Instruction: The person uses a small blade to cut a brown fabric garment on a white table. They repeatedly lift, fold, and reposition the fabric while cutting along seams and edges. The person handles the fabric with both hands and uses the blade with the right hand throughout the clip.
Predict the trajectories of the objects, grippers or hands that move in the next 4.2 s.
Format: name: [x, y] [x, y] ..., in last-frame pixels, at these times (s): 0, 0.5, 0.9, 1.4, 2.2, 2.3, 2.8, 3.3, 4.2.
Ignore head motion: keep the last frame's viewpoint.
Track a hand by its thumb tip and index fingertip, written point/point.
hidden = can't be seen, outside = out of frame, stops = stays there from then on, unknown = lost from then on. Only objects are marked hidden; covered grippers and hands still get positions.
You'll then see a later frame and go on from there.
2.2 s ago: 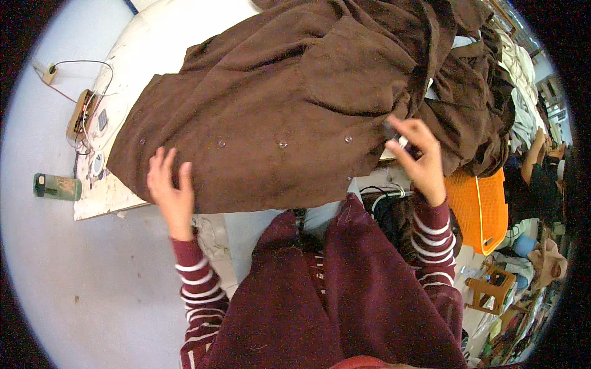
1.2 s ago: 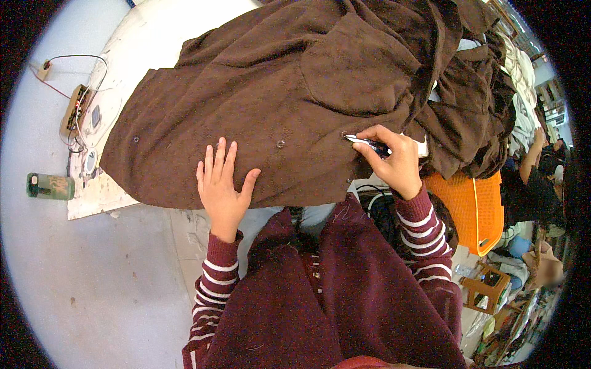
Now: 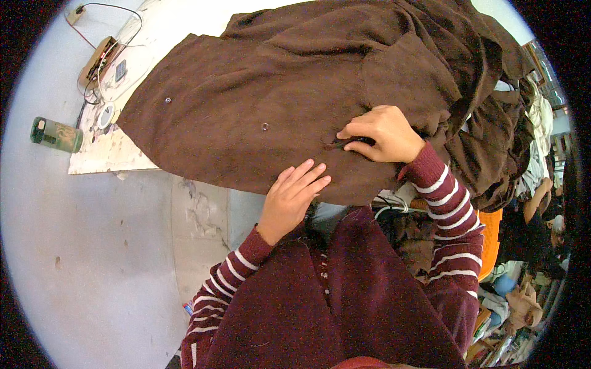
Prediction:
brown button-up shirt: [319, 101] [319, 101] [319, 101] [319, 101] [307, 95] [309, 91] [313, 90] stops
blue-handled thread snips: [355, 141] [349, 142] [350, 143] [348, 125] [299, 117] [307, 118] [314, 148] [322, 144] [301, 152]
left hand: [311, 193]/[328, 178] [311, 192]/[326, 178] [311, 192]/[326, 178] [301, 190]/[302, 169] [264, 130]/[260, 125] [266, 134]/[265, 128] [271, 150]/[280, 139] [272, 151]/[281, 144] [278, 151]/[286, 158]
right hand: [351, 147]/[347, 136] [346, 150]/[342, 141] [346, 150]/[342, 140] [336, 133]/[335, 119] [287, 129]/[285, 117] [290, 129]/[285, 111] [301, 156]/[305, 136] [312, 155]/[313, 134] [324, 157]/[308, 146]

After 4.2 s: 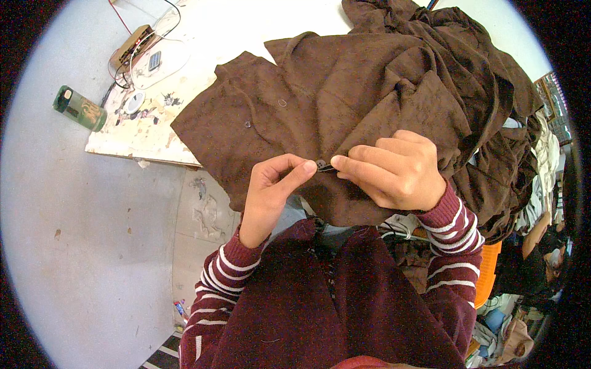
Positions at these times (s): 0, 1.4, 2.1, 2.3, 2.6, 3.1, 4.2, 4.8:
brown button-up shirt: [344, 111] [346, 114] [346, 115] [346, 115] [346, 115] [347, 112] [349, 116] [355, 119]
blue-handled thread snips: [332, 167] [353, 166] [337, 172] [353, 170] [349, 172] [367, 162] [436, 174] [393, 184]
left hand: [310, 163]/[315, 172] [312, 168]/[320, 174] [313, 171]/[319, 177] [314, 172]/[318, 179] [315, 174]/[316, 175] [327, 184]/[323, 180] [319, 173]/[314, 165] [299, 186]/[304, 185]
right hand: [351, 174]/[340, 162] [353, 176]/[347, 160] [353, 179]/[347, 165] [354, 176]/[352, 161] [354, 183]/[349, 165] [341, 177]/[334, 155] [403, 171]/[397, 179] [373, 190]/[367, 164]

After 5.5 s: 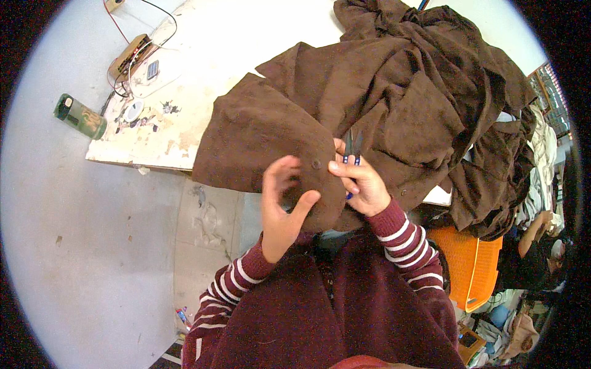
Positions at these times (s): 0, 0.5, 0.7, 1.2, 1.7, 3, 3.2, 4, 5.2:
brown button-up shirt: [351, 115] [357, 118] [356, 118] [354, 117] [354, 117] [369, 121] [369, 121] [345, 127] [350, 119]
blue-handled thread snips: [352, 159] [355, 172] [345, 174] [346, 170] [342, 172] [352, 179] [339, 183] [361, 232] [430, 80]
left hand: [316, 193]/[294, 165] [312, 187]/[308, 176] [307, 188]/[305, 175] [306, 189]/[306, 176] [304, 188]/[306, 176] [317, 193]/[313, 177] [318, 194]/[315, 177] [215, 171]/[205, 141] [250, 18]/[251, 6]
right hand: [331, 165]/[330, 145] [348, 184]/[348, 162] [341, 183]/[341, 166] [341, 180]/[341, 163] [340, 181]/[337, 164] [347, 187]/[342, 164] [336, 192]/[331, 173] [362, 230]/[351, 208] [414, 91]/[405, 52]

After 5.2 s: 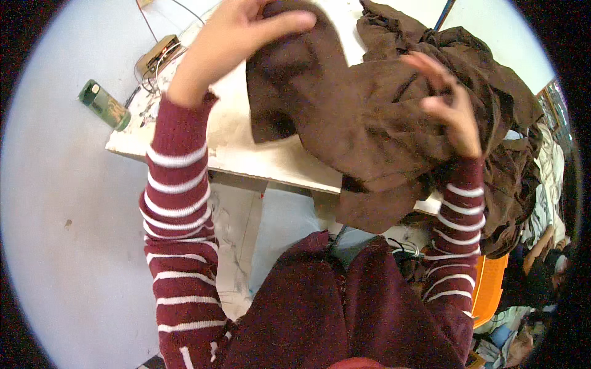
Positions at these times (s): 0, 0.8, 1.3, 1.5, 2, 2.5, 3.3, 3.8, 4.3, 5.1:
brown button-up shirt: [379, 125] [401, 108] [384, 135] [383, 133] [352, 152] [370, 143] [354, 141] [350, 137] [341, 130] [335, 144]
blue-handled thread snips: [445, 95] [459, 170] [460, 198] [460, 199] [377, 263] [461, 218] [453, 166] [428, 130] [449, 111] [446, 197]
left hand: [300, 27]/[298, 17] [284, 35]/[294, 22] [297, 204]/[310, 203] [294, 204]/[307, 204] [153, 154]/[148, 140] [347, 216]/[362, 210] [315, 222]/[324, 209] [212, 145]/[215, 143] [216, 138]/[213, 131] [254, 205]/[261, 199]
right hand: [431, 105]/[424, 70] [495, 108]/[495, 99] [453, 199]/[453, 190] [454, 198]/[454, 189] [362, 268]/[354, 257] [455, 207]/[458, 200] [447, 163]/[450, 132] [422, 131]/[417, 106] [446, 113]/[443, 97] [444, 192]/[444, 182]

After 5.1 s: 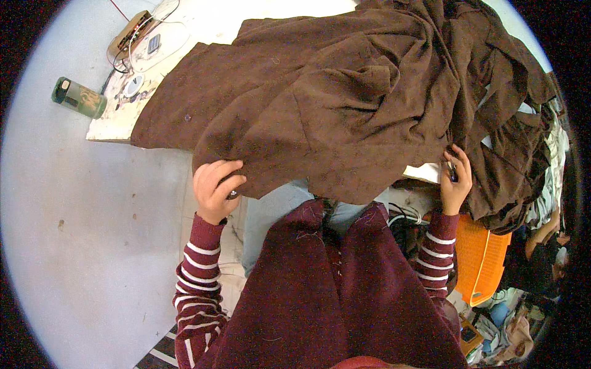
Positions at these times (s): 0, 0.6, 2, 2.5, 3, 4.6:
brown button-up shirt: [323, 106] [318, 103] [311, 98] [314, 102] [326, 90] [352, 80]
blue-handled thread snips: [452, 170] [455, 117] [333, 142] [439, 110] [438, 88] hidden
left hand: [234, 182]/[240, 174] [237, 125]/[244, 131] [237, 124]/[245, 131] [193, 117]/[198, 117] [183, 96]/[179, 90] [325, 42]/[327, 35]
right hand: [451, 164]/[450, 152] [440, 110]/[447, 104] [317, 141]/[327, 133] [421, 104]/[423, 86] [422, 85]/[420, 71] [481, 108]/[486, 99]

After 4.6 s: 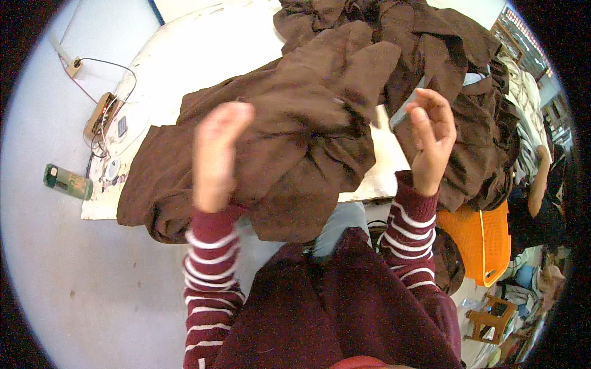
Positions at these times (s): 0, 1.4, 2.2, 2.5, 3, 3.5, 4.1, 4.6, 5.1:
brown button-up shirt: [272, 138] [249, 147] [233, 164] [234, 162] [243, 160] [251, 154] [220, 119] [243, 91] [275, 157]
blue-handled thread snips: hidden [367, 96] [291, 212] [293, 217] [425, 109] [348, 149] hidden hidden [406, 162]
left hand: [238, 115]/[243, 105] [206, 182]/[213, 161] [223, 201]/[222, 191] [243, 209]/[245, 206] [234, 212]/[231, 218] [205, 194]/[199, 190] [22, 177]/[25, 153] [45, 103]/[50, 95] [118, 206]/[117, 197]
right hand: [405, 111]/[411, 98] [363, 99]/[355, 84] [271, 218]/[272, 210] [262, 213]/[294, 210] [401, 103]/[411, 112] [336, 155]/[328, 131] outside [405, 14]/[406, 9] [389, 182]/[384, 160]

